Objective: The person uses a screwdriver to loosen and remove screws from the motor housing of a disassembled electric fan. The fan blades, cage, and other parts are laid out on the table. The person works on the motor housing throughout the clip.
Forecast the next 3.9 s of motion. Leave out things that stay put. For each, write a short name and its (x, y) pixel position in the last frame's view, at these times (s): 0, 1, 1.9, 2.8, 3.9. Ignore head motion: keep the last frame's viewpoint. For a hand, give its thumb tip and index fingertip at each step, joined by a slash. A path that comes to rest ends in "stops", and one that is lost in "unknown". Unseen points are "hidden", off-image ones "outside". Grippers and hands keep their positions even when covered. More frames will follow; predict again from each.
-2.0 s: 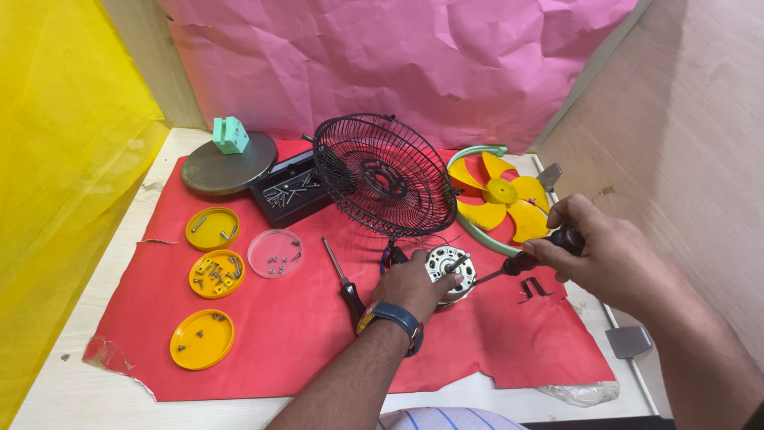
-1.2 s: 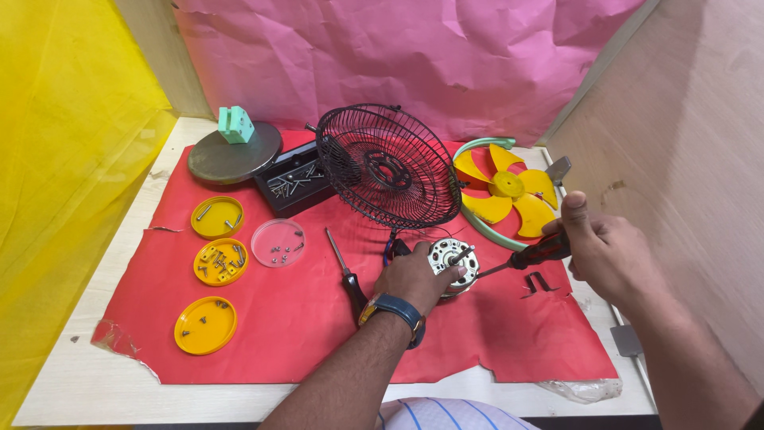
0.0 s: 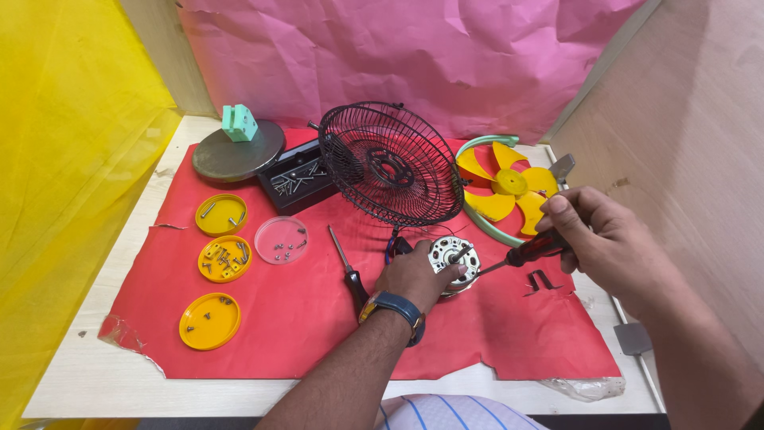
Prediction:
right hand: (557, 204)/(545, 219) (548, 247)/(546, 239) (525, 238)/(551, 246) (526, 219)/(536, 234) (541, 220)/(542, 219)

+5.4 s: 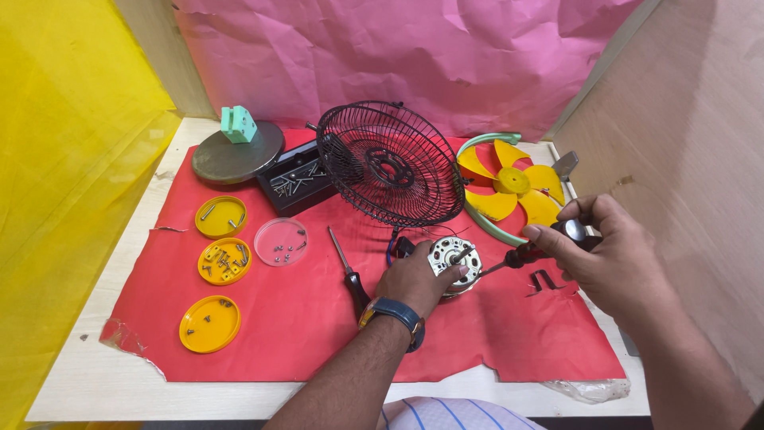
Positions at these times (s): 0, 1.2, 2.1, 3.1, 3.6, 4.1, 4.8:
right hand: (535, 234)/(563, 227) (540, 238)/(573, 227) (531, 229)/(549, 213) (539, 239)/(558, 226) (547, 217)/(537, 226) (553, 233)/(584, 230) (545, 225)/(538, 245)

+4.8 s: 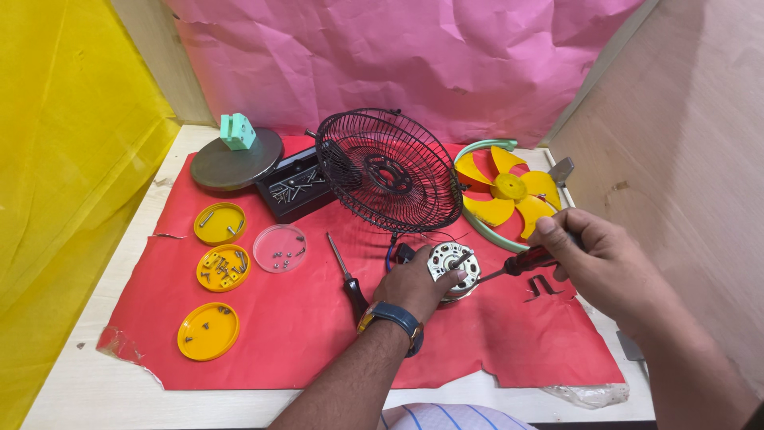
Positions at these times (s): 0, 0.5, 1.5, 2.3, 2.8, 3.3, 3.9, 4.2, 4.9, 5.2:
black and red handled screwdriver: (529, 260) (529, 263) (527, 246) (525, 250) (513, 267) (519, 261) (524, 255) (527, 258) (527, 256) (526, 249)
left hand: (466, 276)/(430, 247) (463, 273)/(427, 245) (456, 268)/(421, 243) (461, 276)/(422, 246) (464, 282)/(433, 266) stops
right hand: (540, 227)/(534, 247) (543, 236)/(550, 233) (544, 223)/(567, 208) (543, 220)/(546, 215) (516, 224)/(529, 213) (520, 239)/(554, 245) (534, 230)/(542, 237) (545, 213)/(558, 211) (530, 243)/(554, 238) (539, 236)/(538, 221)

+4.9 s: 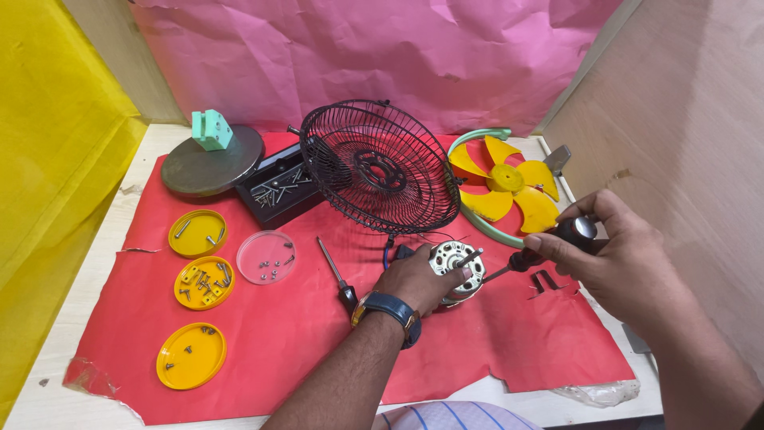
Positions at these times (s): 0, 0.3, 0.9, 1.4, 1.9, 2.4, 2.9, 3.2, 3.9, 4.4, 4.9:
right hand: (539, 241)/(563, 234) (550, 233)/(547, 218) (554, 213)/(564, 227) (544, 244)/(540, 224) (565, 202)/(563, 223) (557, 255)/(545, 234) (556, 219)/(578, 232) (574, 239)/(573, 224) (593, 191)/(585, 237) (567, 230)/(593, 238) (547, 227)/(568, 232)

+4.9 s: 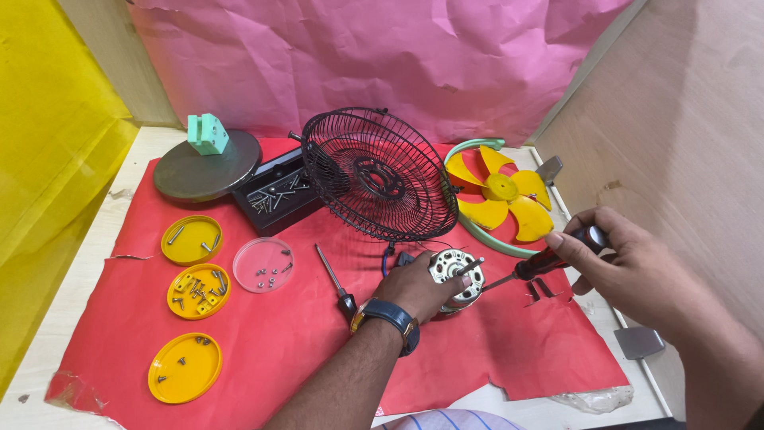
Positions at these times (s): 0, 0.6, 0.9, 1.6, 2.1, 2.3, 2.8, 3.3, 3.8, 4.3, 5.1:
right hand: (549, 239)/(568, 243) (564, 248)/(575, 233) (577, 235)/(582, 237) (556, 234)/(570, 237) (576, 255)/(565, 249) (561, 246)/(561, 244) (577, 215)/(540, 246) (565, 235)/(591, 235) (563, 238)/(569, 232) (566, 237)/(586, 229) (576, 208)/(558, 247)

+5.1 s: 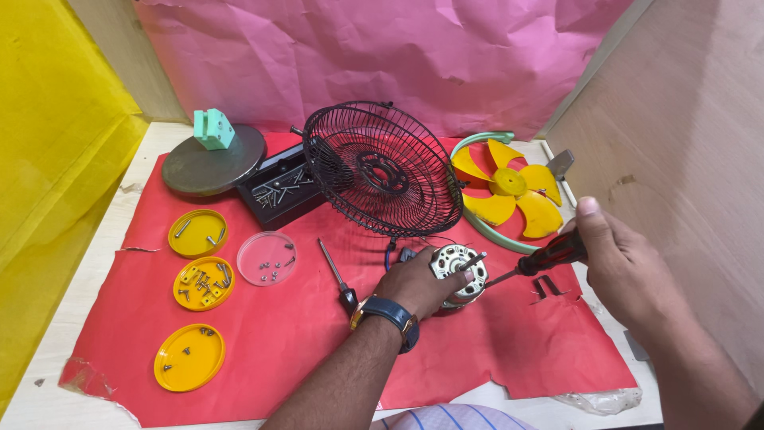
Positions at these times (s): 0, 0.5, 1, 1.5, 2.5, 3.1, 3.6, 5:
black and red handled screwdriver: (546, 258) (541, 253) (549, 261) (550, 257) (556, 266) (552, 264) (547, 263) (534, 278)
left hand: (473, 278)/(445, 261) (474, 279)/(446, 262) (476, 277)/(445, 258) (472, 278)/(445, 264) (473, 277)/(445, 262) (472, 277)/(440, 258) (470, 280)/(418, 239) (466, 282)/(425, 254)
right hand: (585, 204)/(566, 244) (579, 232)/(566, 221) (578, 220)/(579, 233) (566, 226)/(592, 234) (599, 206)/(606, 246) (574, 263)/(581, 250) (570, 242)/(555, 234) (573, 230)/(555, 246)

